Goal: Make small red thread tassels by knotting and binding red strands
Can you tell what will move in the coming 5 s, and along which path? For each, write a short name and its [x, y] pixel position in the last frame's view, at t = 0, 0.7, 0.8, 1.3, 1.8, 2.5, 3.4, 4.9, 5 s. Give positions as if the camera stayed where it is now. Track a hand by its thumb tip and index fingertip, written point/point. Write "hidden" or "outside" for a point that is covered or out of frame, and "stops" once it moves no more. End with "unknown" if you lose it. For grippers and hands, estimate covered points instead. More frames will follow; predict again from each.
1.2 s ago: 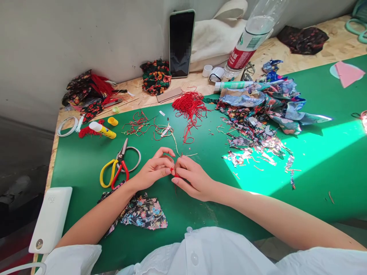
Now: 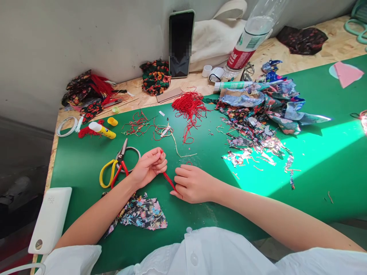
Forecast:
short red thread strand: [190, 163] [187, 169] [187, 170] [186, 164] [176, 164] [175, 161] hidden hidden hidden
left hand: [164, 153]/[160, 159] [165, 153]/[161, 160] [165, 153]/[162, 160] [167, 155]/[167, 159] [171, 161]/[171, 165] [169, 157]/[169, 163] [166, 154]/[166, 160] [172, 165]/[172, 172] [172, 165]/[172, 171]
right hand: [170, 192]/[183, 190] [190, 162]/[192, 163] [188, 162]/[192, 165] [189, 155]/[189, 160] [180, 163]/[179, 166] [179, 171]/[178, 175] [177, 172]/[179, 176] [176, 166]/[178, 170] [178, 166]/[177, 167]

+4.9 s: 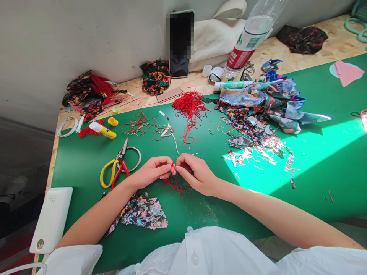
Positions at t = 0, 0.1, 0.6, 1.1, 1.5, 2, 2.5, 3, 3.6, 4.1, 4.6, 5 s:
right hand: [177, 166]/[178, 170] [179, 166]/[178, 166] [176, 167]/[176, 168] [177, 168]/[176, 168] [178, 170]/[174, 167] [177, 172]/[171, 173] [177, 166]/[172, 167] [176, 167]/[177, 169] [178, 166]/[178, 168] [180, 166]/[178, 167] [178, 168]/[174, 166] [188, 147]/[186, 145]

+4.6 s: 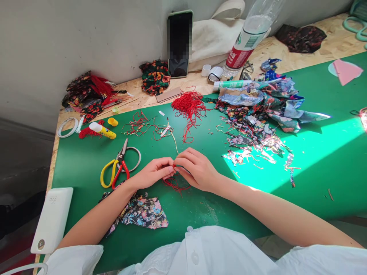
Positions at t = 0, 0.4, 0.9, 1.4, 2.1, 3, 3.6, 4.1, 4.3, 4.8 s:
left hand: [175, 167]/[173, 172] [175, 167]/[173, 172] [174, 168]/[172, 174] [174, 167]/[173, 172] [170, 158]/[170, 164] [169, 156]/[168, 162] [171, 160]/[170, 166] [172, 162]/[171, 167] [173, 163]/[172, 168] [173, 164]/[172, 170]
right hand: [178, 167]/[174, 166] [187, 147]/[186, 144] [189, 143]/[192, 144] [190, 148]/[188, 152] [175, 174]/[177, 177] [175, 197]/[178, 197] [178, 163]/[177, 160] [176, 166]/[177, 167] stops

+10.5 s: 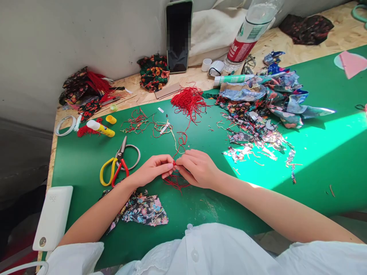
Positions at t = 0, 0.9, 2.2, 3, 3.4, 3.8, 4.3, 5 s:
right hand: [177, 165]/[178, 167] [178, 164]/[178, 167] [177, 167]/[177, 168] [179, 164]/[177, 164] [183, 149]/[188, 144] [185, 148]/[187, 150] [179, 156]/[178, 156] [184, 154]/[181, 159]

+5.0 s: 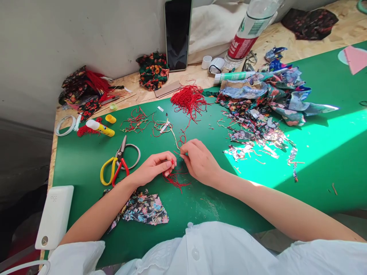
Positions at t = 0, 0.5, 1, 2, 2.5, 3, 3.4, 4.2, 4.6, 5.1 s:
long curly red thread strand: [182, 139] [186, 146] stops
right hand: [184, 152]/[182, 158] [180, 161]/[179, 165] [176, 165]/[185, 170] [176, 164]/[177, 166] [177, 164]/[177, 165] [177, 164]/[178, 165] [178, 163]/[178, 166] [176, 167]/[172, 166] [176, 166]/[175, 164] [177, 165]/[180, 167]

